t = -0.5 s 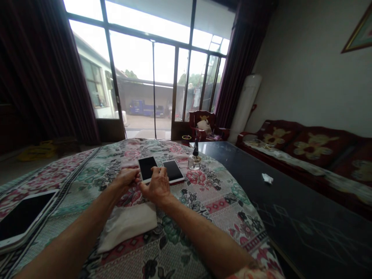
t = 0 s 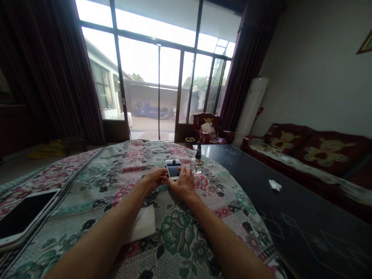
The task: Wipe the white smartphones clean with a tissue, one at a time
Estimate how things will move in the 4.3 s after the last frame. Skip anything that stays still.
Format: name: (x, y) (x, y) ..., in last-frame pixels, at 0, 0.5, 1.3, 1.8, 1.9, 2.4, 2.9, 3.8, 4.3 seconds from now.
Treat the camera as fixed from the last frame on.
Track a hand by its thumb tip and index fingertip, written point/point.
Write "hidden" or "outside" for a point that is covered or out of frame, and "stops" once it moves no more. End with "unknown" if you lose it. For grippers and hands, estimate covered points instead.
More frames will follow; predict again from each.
white smartphone: (24, 215) (24, 215) (27, 212) (33, 210) (37, 207) (76, 195) (117, 190) (131, 188) (133, 189)
left hand: (170, 172)/(167, 173) (168, 174)/(168, 175) (37, 218)/(16, 217) (40, 215)/(15, 211) (41, 212)/(18, 209) (83, 207)/(65, 193) (120, 202)/(115, 189) (137, 201)/(130, 185) (135, 203)/(130, 186)
right hand: (170, 179)/(178, 170) (169, 178)/(178, 169) (128, 191)/(121, 181) (58, 206)/(58, 191) (53, 205)/(56, 192) (85, 185)/(88, 178) (126, 186)/(123, 181) (138, 188)/(137, 180) (139, 188)/(137, 179)

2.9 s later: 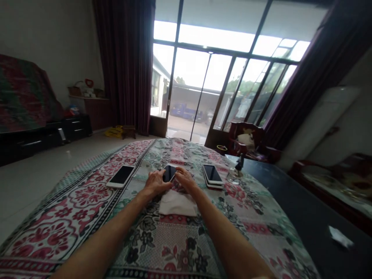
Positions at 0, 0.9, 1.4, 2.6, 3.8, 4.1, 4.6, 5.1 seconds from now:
white tissue: (178, 204) (178, 204) (178, 204) (178, 204) (178, 204) (170, 206) (180, 193) (184, 182)
white smartphone: (169, 174) (178, 176) stops
left hand: (171, 184)/(168, 174) (182, 188)/(177, 174) (180, 189)/(177, 175) (177, 189)/(178, 175) (178, 191)/(177, 176) (174, 187)/(177, 175) (171, 181)/(176, 176) (173, 184)/(176, 174)
right hand: (176, 174)/(173, 169) (183, 178)/(182, 172) (184, 179)/(182, 171) (184, 179)/(182, 173) (184, 193)/(179, 189) (179, 212)/(172, 202) (192, 194)/(186, 190) (185, 188)/(185, 177)

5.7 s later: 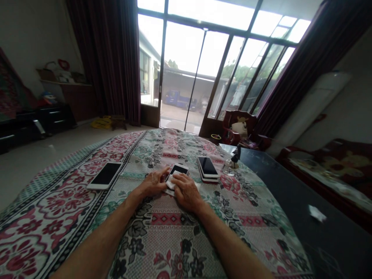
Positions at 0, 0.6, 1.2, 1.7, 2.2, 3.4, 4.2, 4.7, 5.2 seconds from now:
white tissue: (177, 178) (178, 172) (179, 168) (180, 171) (175, 182) (176, 164) (175, 180) (176, 167) (175, 167)
left hand: (168, 184)/(172, 169) (169, 185)/(169, 166) (169, 193)/(169, 185) (169, 191)/(168, 185) (169, 192)/(169, 189) (174, 188)/(172, 193) stops
right hand: (175, 187)/(169, 182) (177, 173)/(172, 168) (181, 170)/(176, 167) (180, 176)/(175, 173) (174, 193)/(168, 185) (180, 166)/(173, 163) (179, 191)/(169, 185) (178, 173)/(169, 170) (178, 171)/(171, 167)

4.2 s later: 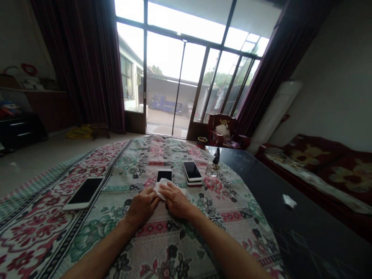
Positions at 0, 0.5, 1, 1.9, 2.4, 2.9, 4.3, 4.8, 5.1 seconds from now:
white tissue: (162, 188) (162, 174) (162, 174) (160, 179) (162, 170) (160, 181) (165, 170) stops
white smartphone: (164, 181) (163, 185) (163, 185) (163, 181) (164, 183) (163, 182) (158, 182) (156, 184) (155, 184)
left hand: (159, 197)/(159, 200) (159, 195)/(157, 202) (159, 195)/(157, 201) (158, 196)/(157, 203) (159, 195)/(157, 202) (158, 196)/(157, 202) (148, 190)/(149, 194) (157, 196)/(150, 179) (153, 196)/(151, 177)
right hand: (165, 198)/(155, 193) (164, 180)/(155, 178) (164, 178)/(157, 174) (163, 184)/(154, 183) (165, 172)/(157, 169) (164, 187)/(156, 184) (169, 173)/(162, 170) (167, 176)/(161, 172) (166, 176)/(160, 172)

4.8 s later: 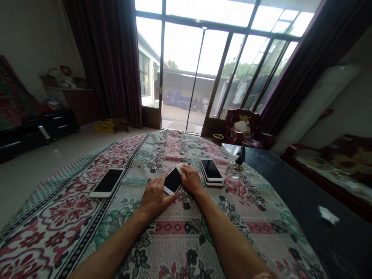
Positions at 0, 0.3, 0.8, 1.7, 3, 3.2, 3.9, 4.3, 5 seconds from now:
white tissue: (180, 169) (180, 168) (181, 171) (179, 170) (180, 169) (176, 170) (173, 171) (178, 170) (163, 175)
white smartphone: (173, 181) (172, 180) (170, 178) (169, 178) (170, 178) (169, 178) (169, 178) (168, 179) (179, 175)
left hand: (174, 194)/(167, 174) (170, 192)/(168, 173) (163, 186)/(161, 171) (163, 186)/(158, 168) stops
right hand: (184, 173)/(178, 169) (183, 173)/(177, 169) (183, 174)/(178, 170) (180, 174)/(175, 171) (182, 174)/(177, 169) (177, 177)/(171, 171) (175, 177)/(169, 172) (179, 176)/(174, 171) (165, 183)/(158, 179)

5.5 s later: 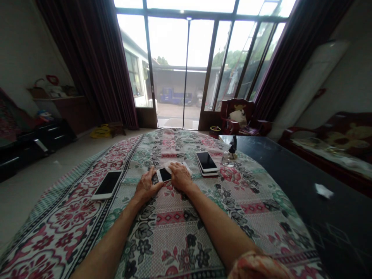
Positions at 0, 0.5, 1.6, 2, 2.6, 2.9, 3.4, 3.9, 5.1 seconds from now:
white tissue: (171, 167) (178, 167) (177, 166) (176, 165) (176, 165) (176, 164) (168, 173) (177, 175) (163, 167)
white smartphone: (167, 174) (167, 173) (168, 174) (169, 173) (172, 176) (173, 177) (178, 171) (177, 174) (171, 178)
left hand: (161, 182)/(155, 166) (161, 181)/(157, 168) (163, 182)/(158, 165) (167, 182)/(163, 161) (166, 184)/(168, 175) (166, 182)/(166, 181) (165, 182)/(167, 183) (170, 179)/(171, 169) (157, 171)/(156, 172)
right hand: (172, 172)/(167, 169) (177, 173)/(174, 166) (179, 170)/(174, 165) (179, 169)/(174, 165) (179, 168)/(172, 165) (179, 167)/(174, 164) (174, 174)/(165, 170) (185, 165)/(180, 162) (169, 191)/(174, 167)

